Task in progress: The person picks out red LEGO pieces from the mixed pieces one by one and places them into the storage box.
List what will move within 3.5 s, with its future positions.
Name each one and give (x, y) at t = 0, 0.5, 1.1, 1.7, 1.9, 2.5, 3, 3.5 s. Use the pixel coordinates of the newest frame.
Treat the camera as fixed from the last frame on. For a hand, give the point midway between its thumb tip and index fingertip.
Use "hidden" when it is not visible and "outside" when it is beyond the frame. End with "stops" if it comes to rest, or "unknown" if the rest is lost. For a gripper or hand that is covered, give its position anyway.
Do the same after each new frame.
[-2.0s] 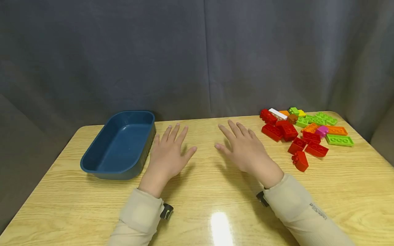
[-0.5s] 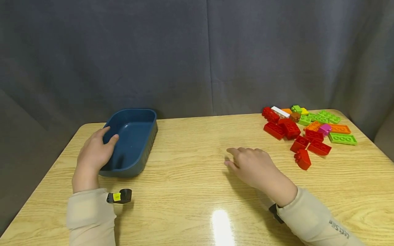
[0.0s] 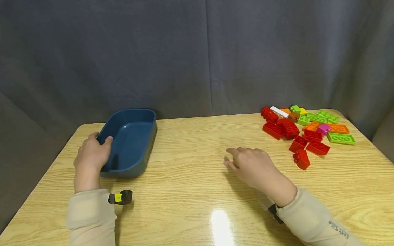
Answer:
blue plastic storage box: (126, 143) (140, 140) (155, 139) (175, 139) (184, 138) (200, 139) (209, 139) (210, 139)
left hand: (110, 133) (119, 134) (134, 133) (151, 133) (159, 133) (176, 133) (187, 134) (186, 134)
right hand: (226, 155) (226, 154) (228, 151) (230, 150) (231, 150) (234, 147) (240, 143) (252, 132)

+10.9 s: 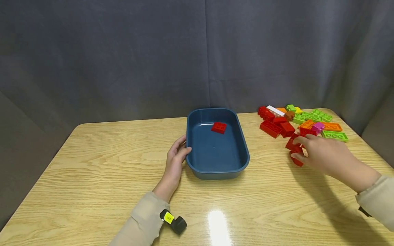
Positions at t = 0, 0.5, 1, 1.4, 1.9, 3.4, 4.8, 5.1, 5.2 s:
small red LEGO brick: (297, 157) (296, 155) (295, 155) (294, 156) (283, 148) (236, 125) (225, 138) stops
right hand: (289, 150) (287, 154) (286, 155) (284, 155) (274, 147) (231, 125) (234, 129) (244, 124) (247, 123)

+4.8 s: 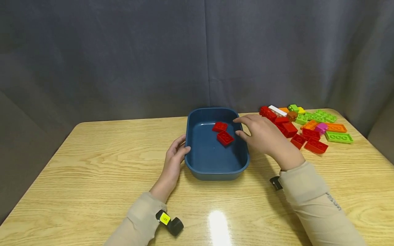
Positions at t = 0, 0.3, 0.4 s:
right hand: (234, 128) (245, 124) (248, 123)

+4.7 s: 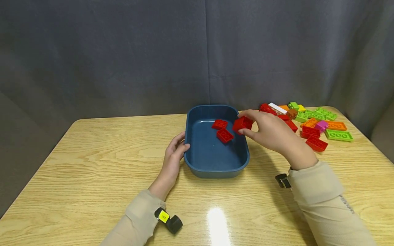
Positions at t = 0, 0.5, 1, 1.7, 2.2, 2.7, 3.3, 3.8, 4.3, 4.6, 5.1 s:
square red LEGO brick: (243, 124) (238, 130) (237, 133) (228, 152) stops
right hand: (237, 124) (233, 131) (232, 133) (233, 132) (244, 123) (264, 120) (271, 121) (270, 123) (266, 125) (266, 128) (265, 129)

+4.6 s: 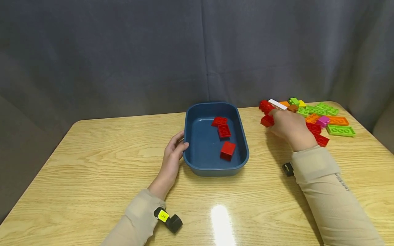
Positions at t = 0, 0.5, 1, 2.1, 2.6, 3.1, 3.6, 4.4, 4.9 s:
long red LEGO brick: (268, 121) (268, 124) (267, 124) (260, 113) (246, 113) (233, 118) (226, 130) (224, 135) (217, 144)
right hand: (267, 125) (266, 126) (266, 125) (259, 115) (245, 115) (232, 120) (226, 131) (223, 135) (227, 131)

